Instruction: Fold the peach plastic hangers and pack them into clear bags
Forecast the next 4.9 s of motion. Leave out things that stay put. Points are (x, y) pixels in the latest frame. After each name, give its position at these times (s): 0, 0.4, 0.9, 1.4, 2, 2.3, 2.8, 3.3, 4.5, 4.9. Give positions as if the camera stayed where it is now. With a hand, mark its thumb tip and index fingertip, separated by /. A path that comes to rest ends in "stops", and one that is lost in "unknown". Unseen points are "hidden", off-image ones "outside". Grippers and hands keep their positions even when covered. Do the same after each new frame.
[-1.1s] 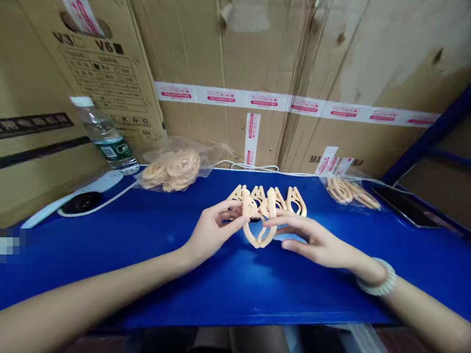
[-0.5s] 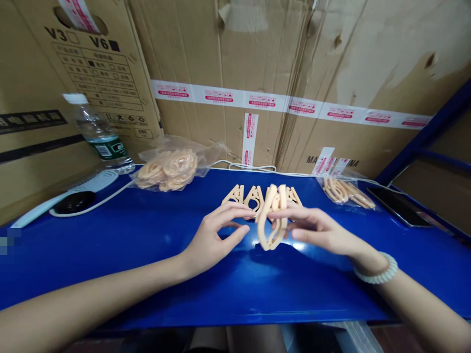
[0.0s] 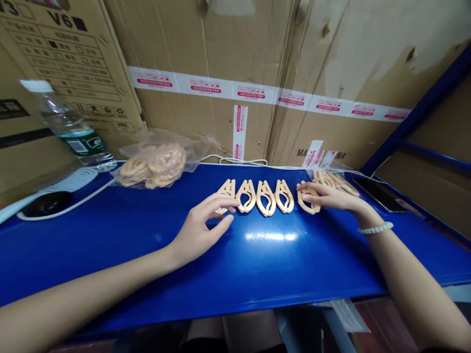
peach folding hanger: (308, 198) (305, 201) (297, 192) (290, 179) (288, 183) (288, 183) (288, 183) (288, 183) (286, 181) (300, 199)
peach folding hanger: (284, 197) (284, 197) (281, 192) (274, 178) (271, 179) stops
peach folding hanger: (266, 198) (266, 198) (263, 196) (256, 179) stops
peach folding hanger: (246, 196) (246, 196) (243, 192) (239, 176) stops
peach folding hanger: (226, 195) (226, 195) (221, 193) (221, 176) stops
clear plastic bag: (173, 150) (173, 150) (173, 150) (173, 150) (172, 148) (182, 156) (261, 221) (253, 224) (261, 241) (263, 244)
left hand: (232, 215)/(241, 207) (233, 217)/(242, 202) (244, 240)/(247, 205) (242, 203)/(243, 180) (194, 170)/(200, 158) (197, 175)/(204, 173) (242, 255)/(241, 245) (245, 223)/(243, 221) (252, 250)/(250, 255) (252, 256)/(258, 257)
right hand: (302, 198)/(295, 191) (302, 198)/(296, 181) (269, 219)/(264, 192) (258, 191)/(257, 174) (275, 198)/(269, 198) (293, 183)/(277, 190) (290, 180)/(280, 177) (259, 233)/(258, 216) (295, 183)/(279, 172) (312, 206)/(303, 201)

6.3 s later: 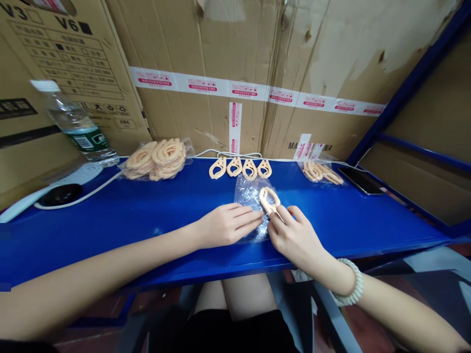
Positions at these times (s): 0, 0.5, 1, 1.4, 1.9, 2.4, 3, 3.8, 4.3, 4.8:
peach folding hanger: (264, 169) (264, 169) (275, 175) (304, 184) (276, 238) (273, 202) stops
peach folding hanger: (249, 170) (249, 170) (249, 170) (249, 170) (249, 170) (249, 170) (249, 170) (264, 170) (310, 171) (265, 231)
right hand: (272, 221)/(271, 229) (275, 170)/(262, 161) (285, 176)/(277, 173) (322, 183)/(317, 177) (294, 264)/(283, 269) (279, 227)/(274, 227) (271, 176)/(265, 175) (274, 170)/(267, 167) (330, 171)/(327, 166) (273, 255)/(266, 252)

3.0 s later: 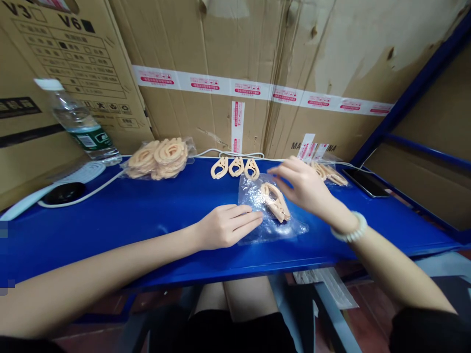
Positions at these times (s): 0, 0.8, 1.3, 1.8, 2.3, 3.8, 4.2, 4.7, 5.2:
peach folding hanger: (252, 169) (267, 171) (314, 173) (267, 234) (250, 196) stops
peach folding hanger: (236, 167) (236, 167) (236, 167) (236, 167) (236, 167) (295, 233) (293, 236) (289, 242) (255, 198)
left hand: (252, 225)/(262, 221) (252, 224)/(263, 221) (250, 222)/(263, 218) (254, 230)/(264, 217) (254, 227)/(262, 214) (246, 218)/(254, 220) (247, 220)/(256, 219) stops
right hand: (274, 177)/(268, 177) (277, 171)/(270, 168) (336, 173)/(332, 168) (275, 260)/(268, 257) (258, 231)/(254, 227) (326, 226)/(318, 219) (323, 243)/(322, 236) (317, 278)/(309, 269) (266, 226)/(256, 218)

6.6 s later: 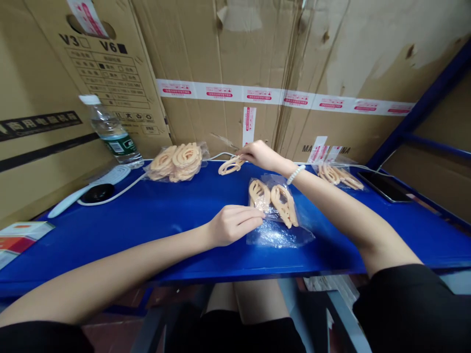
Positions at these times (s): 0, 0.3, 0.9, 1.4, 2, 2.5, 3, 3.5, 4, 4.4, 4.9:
peach folding hanger: (283, 208) (283, 208) (280, 216) (278, 223) (277, 232) (279, 235) (279, 232) (278, 233) (281, 231) (281, 231) hidden
peach folding hanger: (284, 205) (284, 205) (284, 205) (280, 222) (279, 229) stops
peach folding hanger: (258, 197) (258, 197) (256, 208) (253, 218) (252, 232) (252, 234) (252, 232) (252, 232) (255, 231) (254, 232) hidden
peach folding hanger: (259, 195) (259, 195) (259, 195) (254, 219) (254, 231) (253, 233) (254, 230) (254, 230) (258, 229) (256, 229) hidden
peach folding hanger: (232, 165) (291, 195) (264, 211) (256, 222) (255, 231) (254, 232) (255, 229) stops
clear plastic bag: (276, 212) (277, 216) (275, 219) (273, 237) (269, 236) stops
left hand: (259, 224)/(265, 224) (259, 222)/(264, 224) (261, 229)/(267, 231) (255, 251)/(264, 255) (263, 283)/(272, 275) (256, 264)/(267, 264) (255, 247)/(262, 243) (248, 252)/(255, 255) (251, 276)/(257, 262) (246, 277)/(256, 260) (253, 270)/(266, 245)
right hand: (241, 157)/(239, 161) (312, 197)/(315, 197) (274, 239)/(267, 241) (306, 283)/(296, 241) (311, 261)/(310, 266) (309, 253)/(306, 258) (296, 243)/(302, 240) (295, 243)/(294, 243) (303, 241)/(299, 246) (302, 242)/(294, 239) (296, 281)/(279, 244)

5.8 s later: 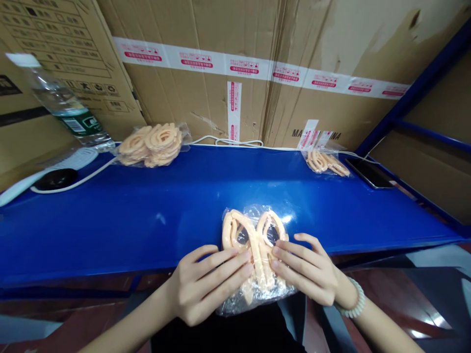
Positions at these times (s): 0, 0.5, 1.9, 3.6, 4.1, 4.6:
clear plastic bag: (256, 258) (283, 256) (332, 162) (331, 156) stops
clear plastic bag: (156, 143) (156, 143) (156, 143) (160, 139) (164, 112) (249, 160)
bunch of peach folded hangers: (157, 142) (157, 142) (157, 142) (160, 139) (162, 113) (246, 162)
left hand: (229, 280)/(250, 270) (265, 266)/(279, 249) (323, 146)/(316, 143) (141, 132)/(136, 131) (154, 118)/(142, 97) (220, 170)/(236, 167)
right hand: (291, 272)/(273, 264) (321, 262)/(301, 242) (334, 145)/(335, 146) unknown

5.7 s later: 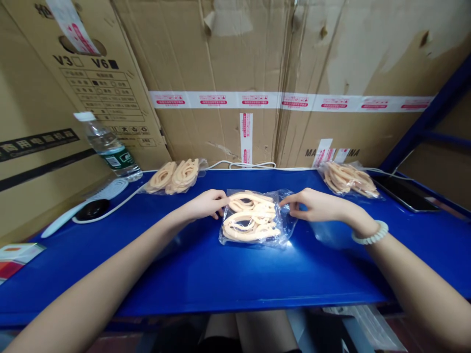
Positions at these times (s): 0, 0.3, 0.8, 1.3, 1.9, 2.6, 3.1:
clear plastic bag: (256, 218) (258, 213) (262, 196) (261, 168) (197, 133) (179, 165) (179, 165)
bunch of peach folded hangers: (251, 218) (254, 212) (268, 200) (269, 204) (269, 206) (270, 205) (271, 183)
left hand: (233, 201)/(227, 207) (236, 186)/(229, 191) (257, 155)/(254, 161) (266, 127)/(260, 133) (161, 104)/(158, 114) (211, 172)/(216, 160) (277, 198)/(284, 185)
right hand: (292, 213)/(277, 208) (291, 211)/(283, 194) (282, 221)/(280, 184) unknown

